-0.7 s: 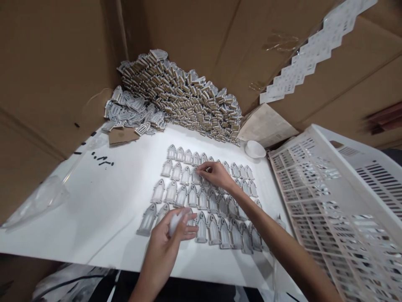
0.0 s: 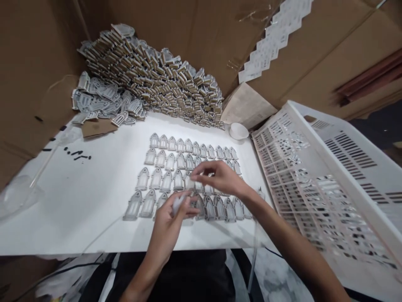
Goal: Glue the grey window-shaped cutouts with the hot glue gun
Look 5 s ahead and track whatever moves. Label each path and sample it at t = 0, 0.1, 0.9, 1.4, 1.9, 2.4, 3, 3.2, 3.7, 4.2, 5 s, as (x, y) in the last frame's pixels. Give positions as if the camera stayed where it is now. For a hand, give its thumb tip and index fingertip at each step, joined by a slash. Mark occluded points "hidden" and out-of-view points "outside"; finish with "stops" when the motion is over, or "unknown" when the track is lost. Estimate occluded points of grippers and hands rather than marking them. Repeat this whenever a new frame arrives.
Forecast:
stack of translucent white panes: (179, 204) (181, 203) (177, 198) (183, 197) (171, 196) (174, 197) (187, 202) (184, 202) (186, 201) (186, 204) (195, 203)
translucent white pane: (190, 181) (197, 164) (191, 160) stops
translucent white pane: hidden hidden hidden (194, 188) (199, 162) stops
translucent white pane: hidden hidden hidden hidden hidden hidden hidden hidden (200, 190) (208, 162) (211, 163)
left hand: (191, 195)/(190, 191) (193, 195)/(193, 192) (186, 192)/(187, 190) (195, 191)/(194, 188) (180, 190)/(183, 184) (186, 189)/(188, 188) (202, 194)/(201, 193) (200, 194)/(198, 193) (200, 195)/(198, 192) (194, 196)/(196, 192) (210, 197)/(210, 196)
right hand: (189, 176)/(191, 177) (193, 164)/(194, 164) (190, 157)/(191, 155) (195, 182)/(196, 183) (199, 160)/(200, 160) (197, 160)/(199, 157) (203, 169)/(203, 159) (197, 169)/(198, 160) (198, 187)/(195, 185) (210, 159)/(207, 159) (211, 194)/(208, 192)

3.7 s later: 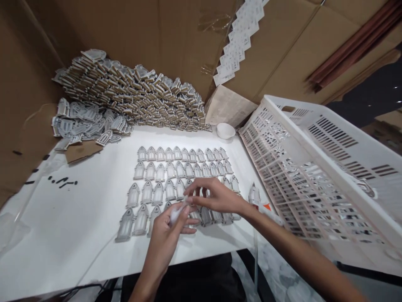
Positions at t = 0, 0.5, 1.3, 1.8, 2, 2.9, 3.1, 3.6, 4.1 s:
stack of translucent white panes: (178, 213) (178, 217) (186, 214) (185, 218) (179, 222) (196, 232) (194, 232) (172, 252) outside
translucent white pane: (188, 200) (197, 169) (197, 171) hidden hidden hidden hidden hidden hidden
translucent white pane: hidden hidden (196, 205) (200, 172) (201, 173) (205, 168) (205, 169) hidden hidden
left hand: (190, 206)/(190, 202) (184, 207)/(189, 202) (200, 206)/(202, 204) (199, 208)/(200, 206) (194, 212)/(195, 208) (207, 230)/(204, 218) (204, 230)/(201, 218) (186, 250)/(181, 228) outside
right hand: (186, 198)/(185, 196) (199, 166)/(197, 165) (200, 203)/(198, 201) (199, 174)/(197, 170) (198, 177)/(196, 172) (204, 166)/(205, 165) (204, 167)/(204, 165) (207, 167)/(208, 163) (215, 178)/(210, 168)

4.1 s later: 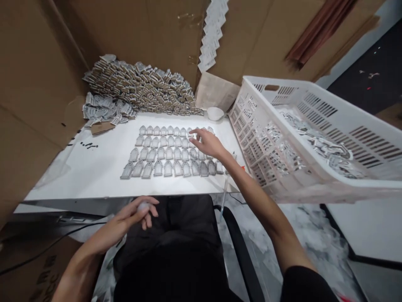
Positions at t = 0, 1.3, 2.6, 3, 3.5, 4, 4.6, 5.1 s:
stack of translucent white panes: (144, 208) (162, 159) (170, 167) (169, 168) (172, 159) (178, 159) (176, 161) (180, 160)
translucent white pane: hidden (178, 147) (199, 139) (199, 140) hidden hidden hidden hidden
translucent white pane: hidden hidden hidden hidden (181, 152) (205, 134) (205, 137) hidden
left hand: (153, 204)/(160, 204) (172, 154)/(177, 156) (175, 161)/(181, 163) (174, 161)/(180, 163) (180, 152)/(183, 155) (182, 153)/(184, 153) (182, 153)/(186, 156) (189, 151)/(190, 155)
right hand: (191, 139)/(190, 134) (176, 140)/(182, 142) (197, 135)/(200, 136) (196, 137)/(198, 137) (182, 149)/(181, 148) (202, 130)/(205, 133) (202, 134)/(204, 134) (194, 144)/(196, 146)

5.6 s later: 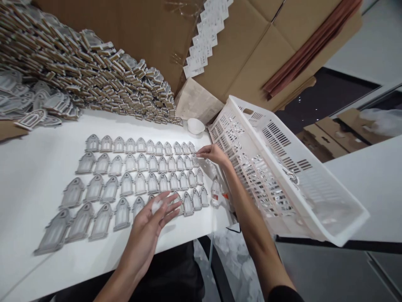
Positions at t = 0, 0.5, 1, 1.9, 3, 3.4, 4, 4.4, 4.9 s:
stack of translucent white panes: (157, 206) (158, 205) (168, 210) (151, 206) (152, 208) (153, 208) (156, 217) (158, 219) (162, 212)
translucent white pane: hidden hidden (176, 202) (192, 146) (191, 149) (191, 148) hidden hidden hidden
translucent white pane: hidden hidden hidden hidden hidden hidden (167, 206) (175, 191) (190, 147)
left hand: (169, 199)/(168, 193) (169, 198)/(169, 193) (181, 202)/(176, 197) (158, 196)/(162, 191) (160, 198)/(163, 193) (160, 200)/(163, 193) (170, 206)/(174, 201) (170, 207)/(175, 203) (170, 203)/(176, 200)
right hand: (195, 153)/(198, 154) (194, 153)/(195, 152) (177, 204)/(173, 201) (190, 143)/(191, 142) (190, 147)/(191, 146) (190, 147)/(191, 146) (167, 205)/(164, 201) (176, 182)/(178, 184) (185, 144)/(186, 144)

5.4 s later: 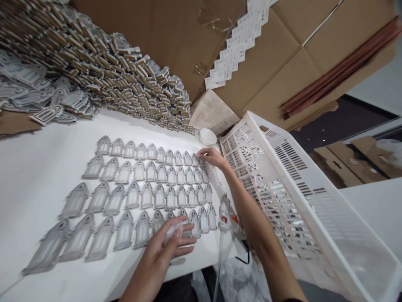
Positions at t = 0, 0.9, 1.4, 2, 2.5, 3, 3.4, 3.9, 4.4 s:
stack of translucent white panes: (173, 232) (163, 236) (145, 233) (145, 236) (165, 244) (134, 250) (137, 252) (141, 254) (145, 256)
translucent white pane: hidden (178, 222) (188, 156) (194, 159) hidden hidden hidden hidden hidden
translucent white pane: hidden hidden hidden hidden (181, 234) (179, 157) (177, 158) hidden hidden
translucent white pane: hidden hidden hidden hidden hidden hidden hidden (164, 207) (172, 174)
left hand: (182, 224)/(187, 220) (179, 227)/(176, 219) (158, 225)/(164, 213) (163, 222)/(169, 217) (186, 238)/(185, 226) (147, 233)/(159, 223) (147, 228)/(161, 237) (160, 221)/(161, 244) (158, 233)/(166, 234)
right hand: (194, 155)/(196, 156) (179, 215)/(181, 210) (186, 150)/(188, 151) (189, 155)/(189, 155) (181, 225)/(181, 223) (178, 152)/(180, 153) (177, 154)/(179, 155) (165, 204)/(166, 200) (170, 171)/(172, 168)

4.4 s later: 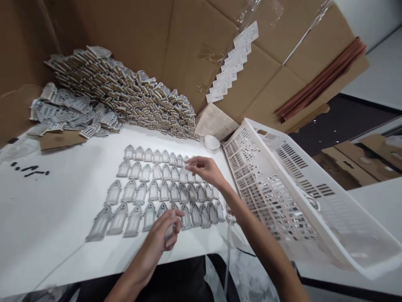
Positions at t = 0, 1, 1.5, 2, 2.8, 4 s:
translucent white pane: (185, 170) (180, 160) hidden hidden hidden hidden
translucent white pane: hidden hidden (172, 224) (172, 221) (181, 159) (181, 160)
left hand: (178, 212)/(183, 216) (163, 207)/(161, 231) (173, 223)/(179, 233) (174, 224)/(177, 245) (164, 225)/(168, 246) (159, 227)/(163, 249)
right hand: (184, 168)/(185, 167) (178, 158)/(178, 157) (172, 225)/(168, 218) (172, 222)/(172, 219) (184, 157)/(182, 157) (182, 159)/(181, 158)

